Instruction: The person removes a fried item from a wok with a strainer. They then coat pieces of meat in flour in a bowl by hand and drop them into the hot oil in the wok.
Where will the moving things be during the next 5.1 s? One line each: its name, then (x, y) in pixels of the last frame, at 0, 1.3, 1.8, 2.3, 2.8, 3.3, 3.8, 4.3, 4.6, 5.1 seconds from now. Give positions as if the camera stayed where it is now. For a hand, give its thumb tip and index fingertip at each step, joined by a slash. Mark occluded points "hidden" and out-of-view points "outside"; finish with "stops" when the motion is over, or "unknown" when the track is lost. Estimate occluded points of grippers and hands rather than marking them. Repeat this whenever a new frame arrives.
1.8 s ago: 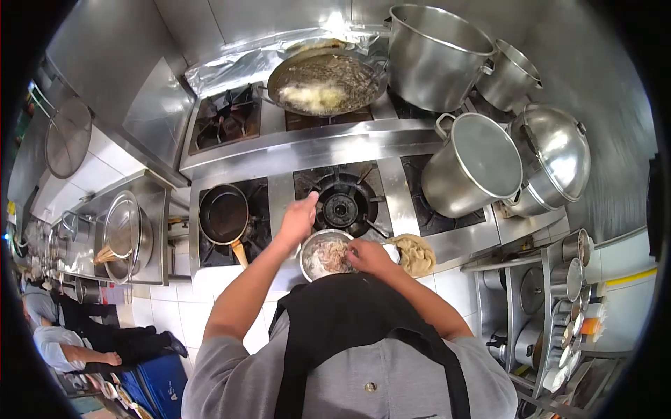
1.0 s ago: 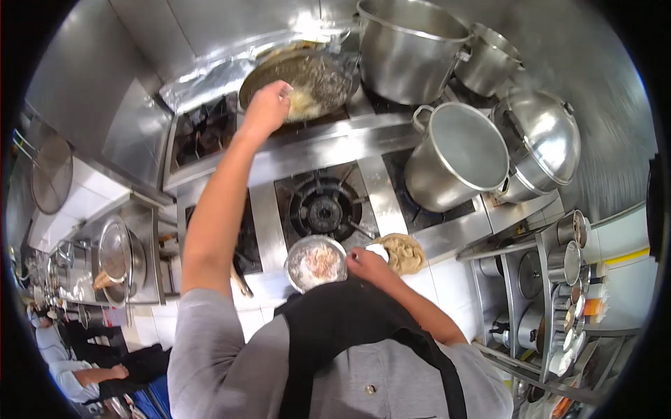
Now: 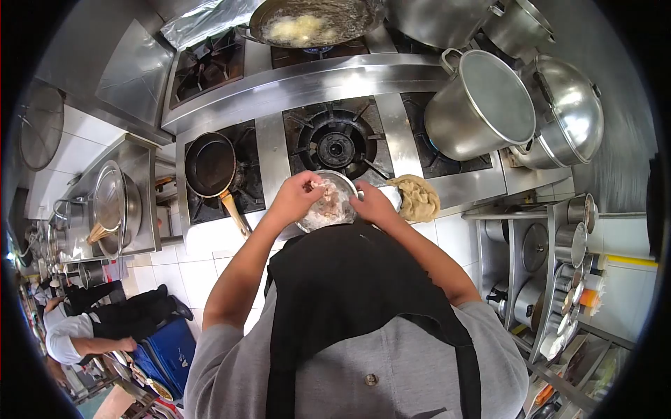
floured meat piece: (318, 186) (304, 189) (312, 192) (319, 188) (311, 187) (302, 54) (316, 29) hidden hidden hidden
left hand: (323, 190)/(318, 188) (308, 193)/(310, 185) (311, 190)/(318, 182) (317, 196)/(325, 186) (308, 177)/(313, 173) (305, 40)/(313, 46) (318, 25)/(315, 20) (306, 131)/(306, 124) (333, 204)/(334, 198) (320, 186)/(321, 182)
right hand: (351, 196)/(356, 190) (333, 182)/(338, 191) (331, 201)/(326, 188) (326, 190)/(329, 190) (331, 191)/(331, 179) (371, 204)/(371, 202) (397, 208)/(395, 210) (350, 201)/(358, 211) stops

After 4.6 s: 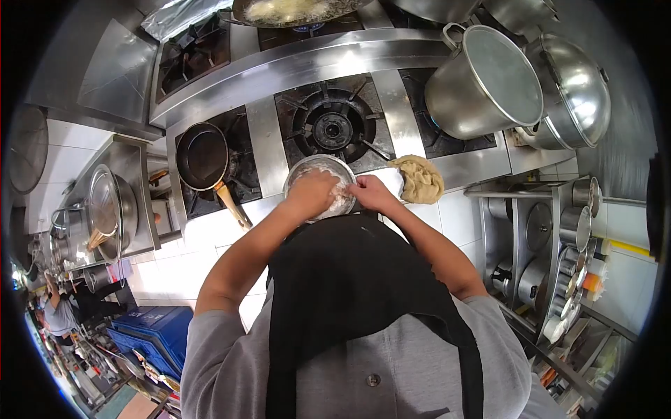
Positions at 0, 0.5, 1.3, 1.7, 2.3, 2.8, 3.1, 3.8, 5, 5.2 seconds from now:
floured meat piece: hidden (313, 170) (308, 9) (316, 2) hidden hidden hidden hidden hidden hidden
floured meat piece: hidden hidden hidden hidden hidden hidden (313, 177) (309, 24) hidden hidden
left hand: (332, 191)/(333, 184) (317, 174)/(318, 170) (313, 2)/(304, 15) outside (295, 112)/(298, 104) (326, 181)/(325, 175) (311, 176)/(317, 173) (310, 25)/(311, 26) (300, 185)/(302, 178) (308, 189)/(310, 183)

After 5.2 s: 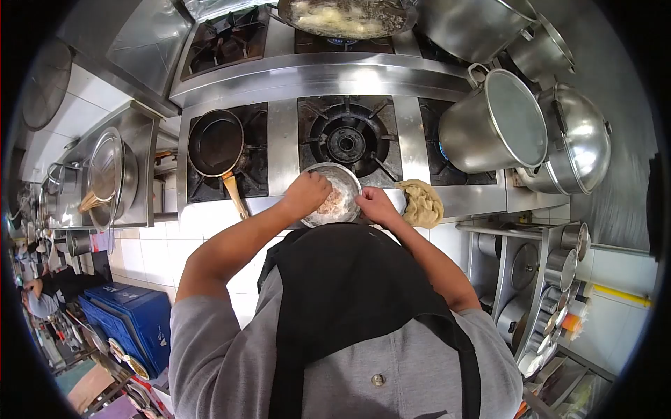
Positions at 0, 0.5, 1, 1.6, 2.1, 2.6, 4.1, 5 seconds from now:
floured meat piece: hidden (320, 188) (331, 188) (333, 103) (357, 10) hidden hidden hidden
floured meat piece: hidden hidden hidden hidden hidden hidden (326, 173) (305, 141)
left hand: (318, 194)/(320, 189) (321, 183)/(322, 182) (330, 176)/(340, 170) (337, 94)/(345, 94) (356, 9)/(357, 8) outside (327, 175)/(331, 166) (307, 120)/(304, 140)
right hand: (355, 197)/(362, 205) (355, 199)/(359, 206) (355, 198)/(359, 204) (355, 195)/(363, 203) (362, 196)/(369, 204) (358, 197)/(367, 202) (355, 186)/(359, 165) (341, 197)/(343, 192)

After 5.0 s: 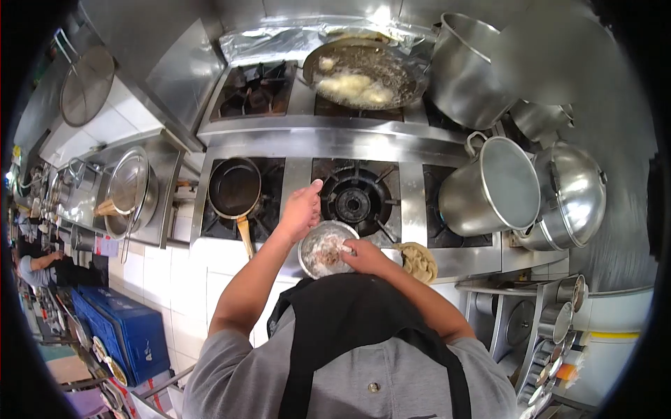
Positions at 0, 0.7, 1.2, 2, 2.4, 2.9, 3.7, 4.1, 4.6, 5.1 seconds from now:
floured meat piece: (315, 202) (374, 80) hidden hidden hidden hidden hidden hidden hidden hidden
floured meat piece: (344, 249) (363, 248) (352, 233) (327, 199) (382, 64) (397, 79) hidden hidden hidden hidden
left hand: (319, 184)/(314, 201) (377, 74)/(377, 70) (340, 179)/(337, 179) (327, 175)/(325, 194) (385, 65)/(382, 69) (397, 79)/(396, 75) (329, 226)/(332, 220) (339, 242)/(337, 235) (341, 248)/(339, 241) (328, 226)/(334, 224)
right hand: (342, 254)/(344, 249) (360, 252)/(361, 250) (351, 240)/(354, 234) (357, 236)/(358, 227) (389, 239)/(387, 239) (406, 243)/(403, 244) (364, 245)/(368, 253) (362, 247)/(365, 254) (361, 248)/(365, 256) (370, 246)/(372, 231)

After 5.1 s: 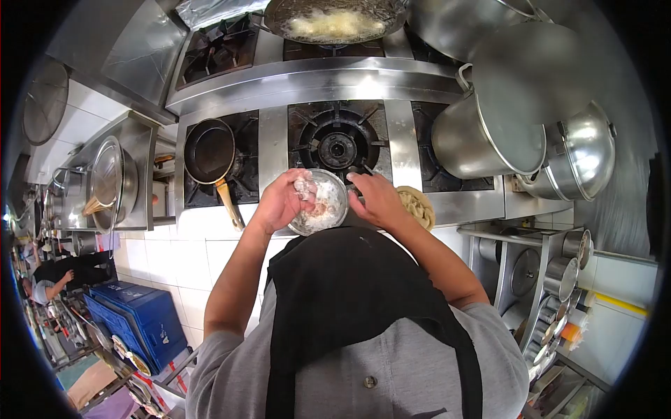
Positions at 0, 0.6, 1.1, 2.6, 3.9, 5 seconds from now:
floured meat piece: (304, 190) (314, 148) (331, 12) hidden hidden hidden
floured meat piece: hidden hidden hidden hidden (289, 196) (362, 5)
floured meat piece: hidden hidden hidden hidden (321, 183) (358, 181)
left hand: (301, 178)/(308, 175) (316, 129)/(308, 156) (333, 11)/(332, 12) (322, 212)/(320, 207) (287, 188)/(292, 188) (362, 5)/(359, 5)
right hand: (353, 195)/(353, 179) (394, 196)/(399, 204) (401, 195)/(404, 204) (345, 204)/(350, 215) (321, 186)/(328, 191) (357, 184)/(361, 188)

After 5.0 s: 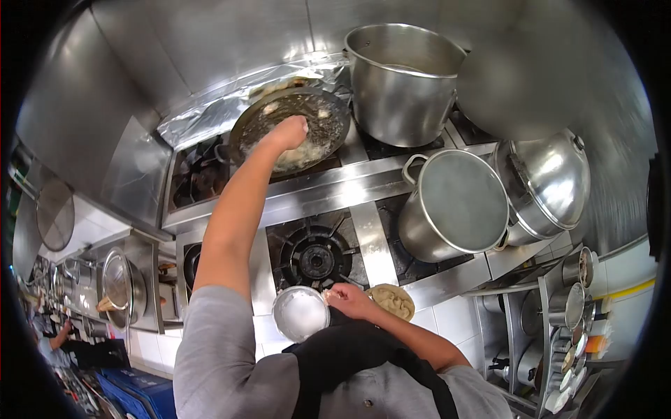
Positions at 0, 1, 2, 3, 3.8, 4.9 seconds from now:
floured meat piece: (328, 295) (282, 295) (265, 308) (264, 303) (267, 127) hidden
floured meat piece: hidden hidden (279, 294) (308, 302) (329, 295) (315, 297)
left hand: (303, 130)/(302, 128) (278, 284)/(290, 281) (261, 305)/(265, 303) (257, 289)/(267, 294) (266, 125)/(271, 131) (298, 314)/(299, 308)
right hand: (327, 299)/(333, 300) (285, 298)/(289, 293) (279, 296)/(283, 299) (304, 307)/(308, 305) (323, 297)/(330, 299) (314, 300)/(318, 302)

